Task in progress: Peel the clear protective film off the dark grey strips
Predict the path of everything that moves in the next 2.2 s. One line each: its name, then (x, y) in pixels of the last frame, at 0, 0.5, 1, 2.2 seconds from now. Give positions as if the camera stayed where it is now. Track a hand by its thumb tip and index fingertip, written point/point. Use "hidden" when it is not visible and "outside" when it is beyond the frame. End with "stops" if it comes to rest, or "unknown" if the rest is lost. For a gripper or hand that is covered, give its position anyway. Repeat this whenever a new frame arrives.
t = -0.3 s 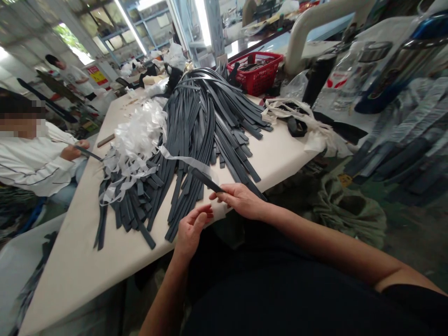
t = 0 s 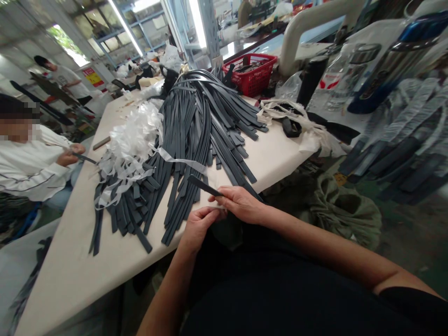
dark grey strip: (211, 190) (237, 208) (241, 207) (254, 231)
clear plastic film sleeve: (188, 163) (199, 166) (204, 166) (202, 193)
left hand: (221, 210)/(223, 213) (216, 188)/(218, 192) (235, 198)/(235, 200) (250, 229)/(253, 225)
right hand: (215, 197)/(210, 202) (249, 220)/(255, 233) (248, 216)/(252, 230) (269, 241)/(274, 251)

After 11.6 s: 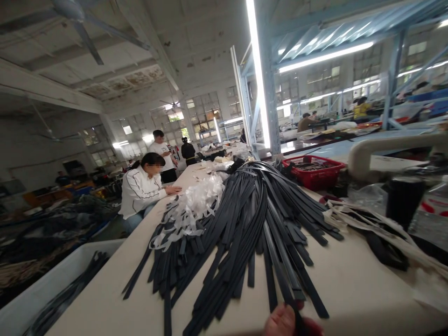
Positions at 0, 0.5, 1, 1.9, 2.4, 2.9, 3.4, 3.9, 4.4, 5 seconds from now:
dark grey strip: hidden (271, 299) outside hidden hidden hidden (270, 292) (259, 229) (253, 232) (256, 229)
clear plastic film sleeve: hidden hidden hidden hidden (197, 224) (236, 269) (246, 305) (252, 276) (244, 261) (254, 282)

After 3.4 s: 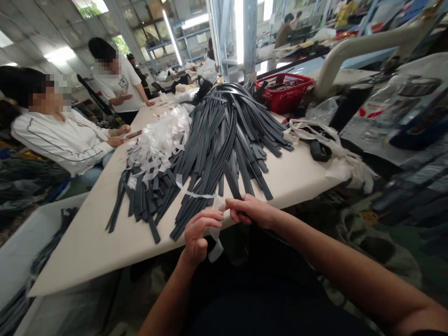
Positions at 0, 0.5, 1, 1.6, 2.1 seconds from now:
dark grey strip: (236, 194) (228, 149) (222, 152) (226, 151) (228, 153)
clear plastic film sleeve: (216, 207) (222, 188) (214, 178) (224, 191) (228, 197)
left hand: (202, 246)/(220, 228) (236, 278)/(245, 270) (159, 298)/(189, 263) (232, 233)/(231, 227) (240, 234)/(244, 239)
right hand: (223, 201)/(228, 218) (218, 161)/(223, 165) (212, 165)/(216, 170) (218, 160)/(222, 166) (218, 158)/(224, 169)

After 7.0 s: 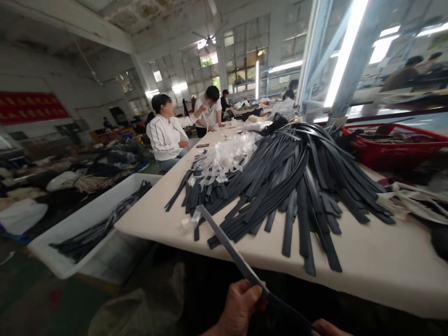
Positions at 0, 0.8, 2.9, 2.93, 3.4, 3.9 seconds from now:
dark grey strip: (253, 278) (265, 248) hidden hidden (267, 250) (265, 280)
clear plastic film sleeve: (198, 216) (228, 192) hidden hidden (256, 235) (267, 261)
left hand: (260, 285)/(263, 286) (238, 200)/(238, 199) unknown

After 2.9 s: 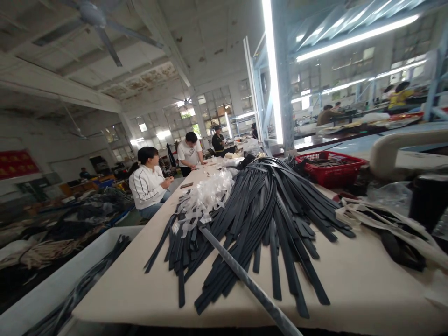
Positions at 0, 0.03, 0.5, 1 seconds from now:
dark grey strip: hidden hidden (255, 296) outside
clear plastic film sleeve: hidden hidden (242, 279) (253, 310)

